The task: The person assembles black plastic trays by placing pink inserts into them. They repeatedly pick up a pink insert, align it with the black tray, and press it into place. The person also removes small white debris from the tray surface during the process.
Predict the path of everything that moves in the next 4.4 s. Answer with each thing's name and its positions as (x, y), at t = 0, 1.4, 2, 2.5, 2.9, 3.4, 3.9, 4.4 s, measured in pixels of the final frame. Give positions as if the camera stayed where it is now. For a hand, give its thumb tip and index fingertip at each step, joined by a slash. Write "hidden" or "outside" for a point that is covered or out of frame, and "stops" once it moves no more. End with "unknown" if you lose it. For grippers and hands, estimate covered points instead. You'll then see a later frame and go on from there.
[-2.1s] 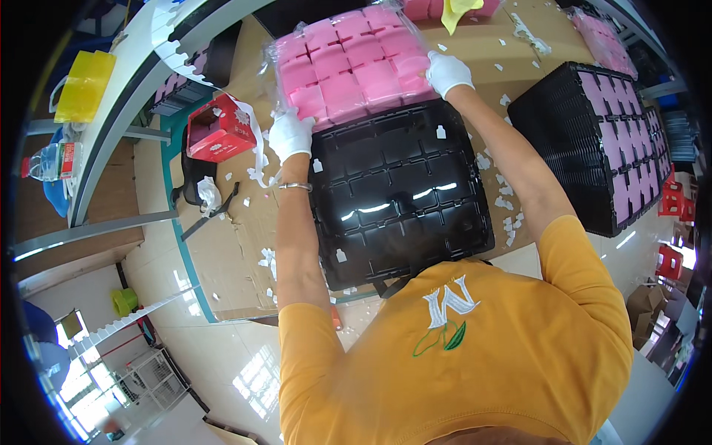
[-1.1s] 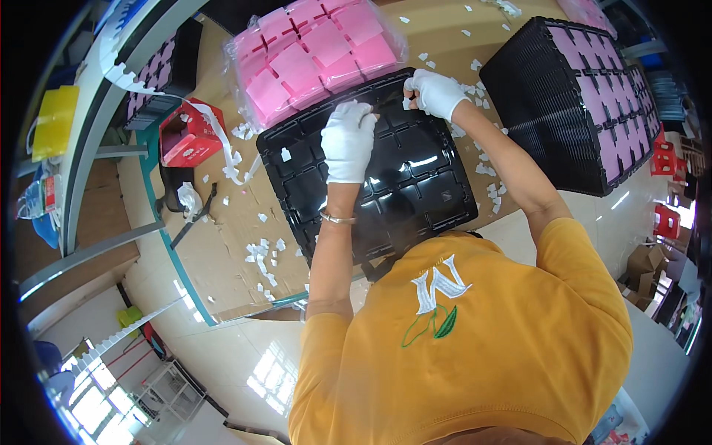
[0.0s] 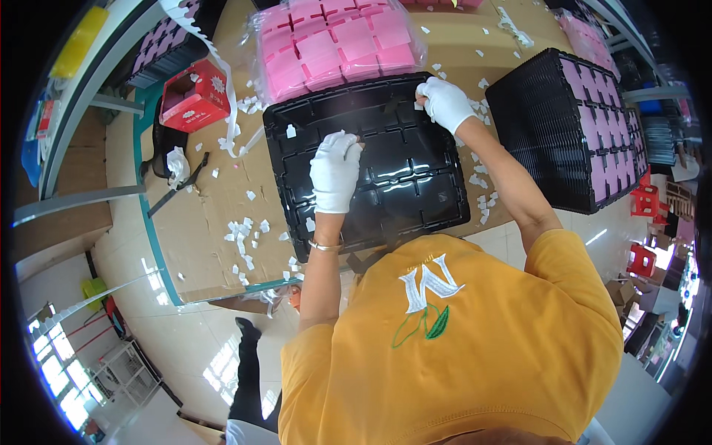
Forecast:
left hand: (356, 146)/(353, 138) (287, 130)/(285, 127) (291, 120)/(290, 120) (303, 115)/(302, 117) (243, 188)/(244, 185) (307, 220)/(305, 214) (302, 217)/(301, 211) (298, 232)/(294, 226)
right hand: (424, 102)/(424, 101) (476, 134)/(474, 119) (479, 129)/(477, 114) (474, 131)/(470, 118) (490, 140)/(488, 129) (476, 144)/(473, 132) (480, 154)/(478, 143) (482, 164)/(479, 152)

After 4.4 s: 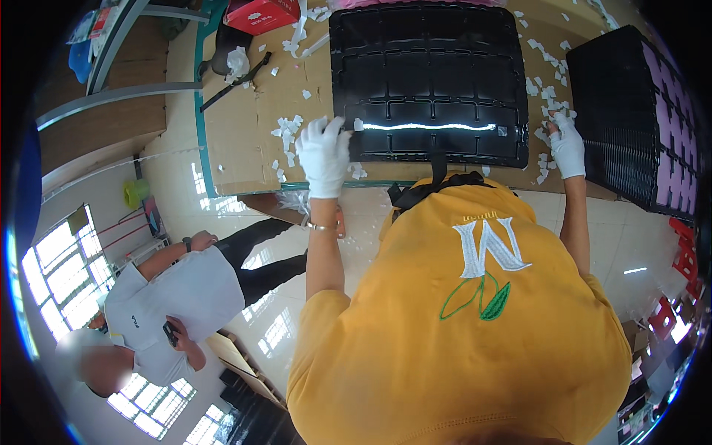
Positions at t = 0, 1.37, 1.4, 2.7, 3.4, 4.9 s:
pink foam insert sheet: hidden outside outside outside (422, 41) (432, 75)
left hand: (346, 133)/(343, 126) outside (352, 2)/outside outside (348, 88)/(336, 69) (354, 152)/(347, 148)
right hand: (551, 122)/(551, 109) outside outside outside (517, 71)/(517, 45) (513, 141)/(516, 136)

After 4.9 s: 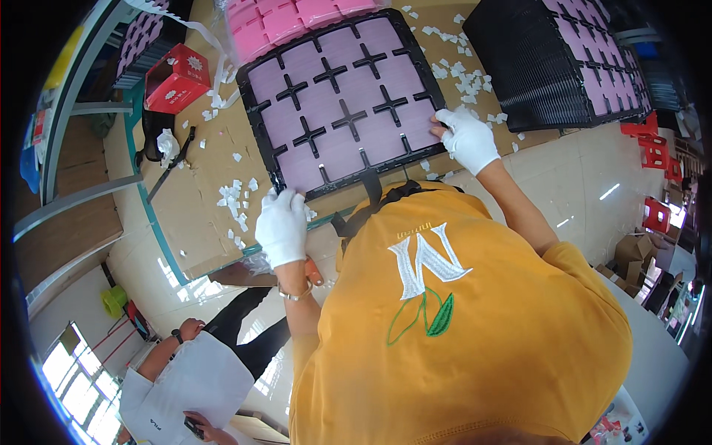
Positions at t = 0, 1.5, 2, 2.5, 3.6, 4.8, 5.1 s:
pink foam insert sheet: (340, 98) (338, 99) (341, 99) (340, 98) (445, 58) (575, 48) (573, 47)
black plastic tray: (342, 102) (342, 102) (342, 102) (342, 102) (442, 65) (575, 50) (573, 50)
left hand: (296, 198)/(289, 196) (321, 189)/(294, 171) (289, 98)/(270, 82) (282, 96)/(260, 85) (288, 110)/(289, 108) (549, 45)/(535, 42) (545, 45)/(533, 43)
right hand: (439, 129)/(441, 122) (423, 125)/(429, 83) (378, 63)/(381, 36) (381, 58)/(387, 34) (557, 58)/(553, 60) (620, 62)/(622, 63) (618, 59)/(619, 56)

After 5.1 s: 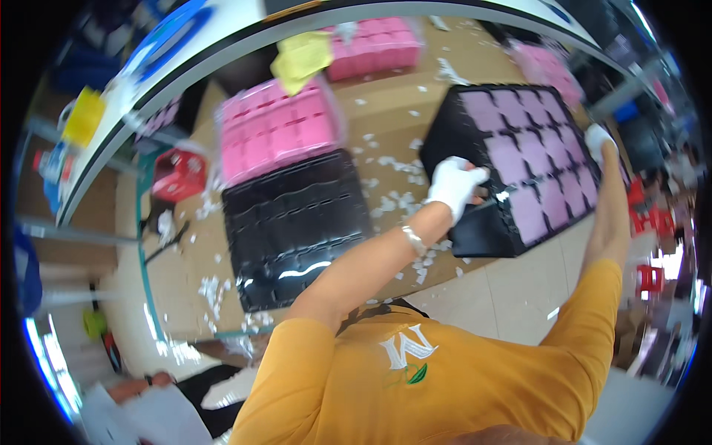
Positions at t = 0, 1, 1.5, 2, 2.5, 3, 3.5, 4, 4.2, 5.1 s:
white strip of adhesive tabs: hidden (153, 144) (111, 224) (164, 242) (174, 231) (177, 214) (175, 213) (175, 219) (176, 230) (178, 229)
blue tape reel: (169, 39) (169, 39) (148, 61) hidden hidden hidden hidden hidden hidden hidden
small white adhesive tab: hidden hidden hidden hidden (213, 257) (252, 205) (250, 202) (244, 205) stops
small white adhesive tab: hidden hidden hidden hidden hidden hidden hidden (212, 244) (209, 259) (253, 284)
left hand: (484, 172)/(474, 171) (188, 184)/(190, 175) (166, 277)/(166, 270) (217, 275)/(220, 269) (225, 262)/(225, 254) (219, 254)/(219, 245) (215, 251)/(219, 244) (218, 253)/(214, 244) (211, 252)/(208, 244) (211, 249)/(216, 244)
right hand: (590, 149)/(591, 144) (225, 99)/(217, 81) (180, 34)/(173, 30) (196, 199)/(196, 187) (219, 256)/(227, 253) (255, 200)/(261, 196) (249, 195)/(253, 188) (214, 241)/(222, 236) (217, 257)/(225, 256) (222, 236)/(226, 227)

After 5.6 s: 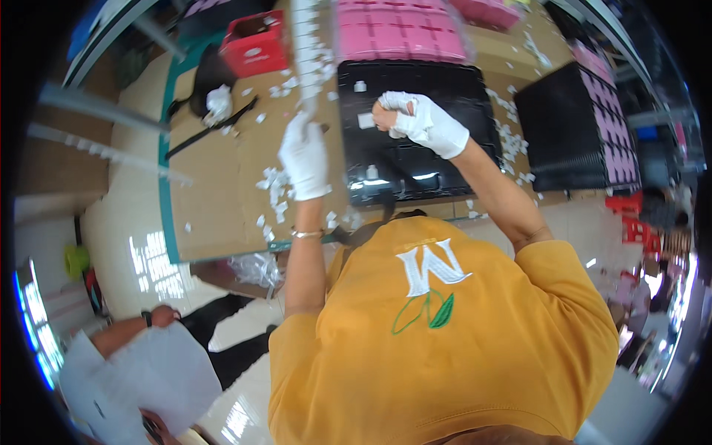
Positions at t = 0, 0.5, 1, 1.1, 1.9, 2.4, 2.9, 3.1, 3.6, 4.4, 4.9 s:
white strip of adhesive tabs: (306, 50) (306, 20) (310, 32) (318, 40) (312, 33) (312, 33) (312, 33) (312, 33) (306, 2) (316, 36) (326, 33)
small white adhesive tab: (366, 120) (472, 91) stops
small white adhesive tab: hidden hidden hidden hidden (438, 126) (477, 166) (483, 169) (486, 170) hidden hidden hidden
left hand: (312, 124)/(310, 112) (301, 114)/(307, 117) (315, 118)/(315, 116) (322, 119)/(320, 116) (284, 119)/(263, 108) (292, 179)/(275, 169) (313, 184)/(295, 174) (299, 130)/(276, 120) (311, 71)/(303, 56) (327, 120)/(324, 107) (321, 124)/(317, 112)
right hand: (381, 118)/(384, 124) (477, 84)/(479, 86) (464, 83)/(466, 81) (436, 81)/(436, 76) (447, 127)/(450, 127) (482, 161)/(484, 158) (486, 169)/(487, 164) (488, 169)/(491, 169) (522, 180)/(520, 174) (362, 122)/(322, 100) (358, 133)/(326, 110)

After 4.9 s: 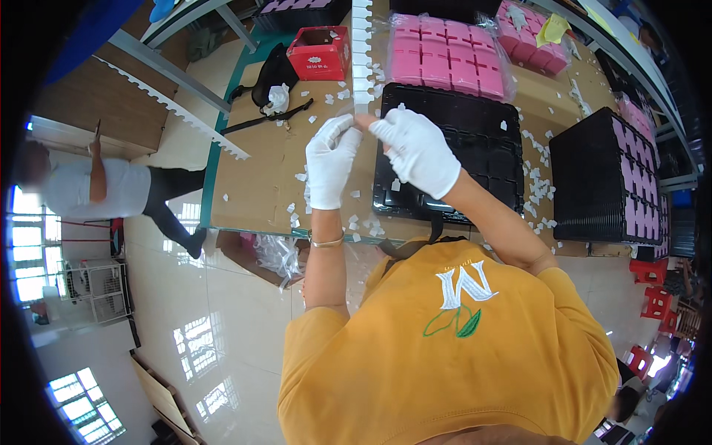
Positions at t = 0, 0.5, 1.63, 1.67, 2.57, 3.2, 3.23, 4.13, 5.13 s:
white strip of adhesive tabs: (360, 56) (364, 46) (450, 50) stops
small white adhesive tab: (362, 110) (404, 152) (499, 201) (499, 201) (502, 200) (502, 200) (502, 200) (502, 200) hidden
left hand: (356, 131)/(355, 121) (353, 127)/(352, 115) (347, 191)/(341, 177) (349, 191)/(343, 178) (381, 189)/(378, 177) (381, 191)/(383, 183) (381, 191)/(383, 184) (380, 191)/(384, 185) (388, 112)/(386, 104)
right hand: (384, 144)/(359, 119) (417, 115)/(391, 97) (497, 225)/(499, 207) (496, 226)/(499, 208) (511, 210)/(516, 194) (513, 208)/(519, 196) (513, 208)/(519, 195) (511, 213)/(518, 201) (518, 211)/(525, 203)

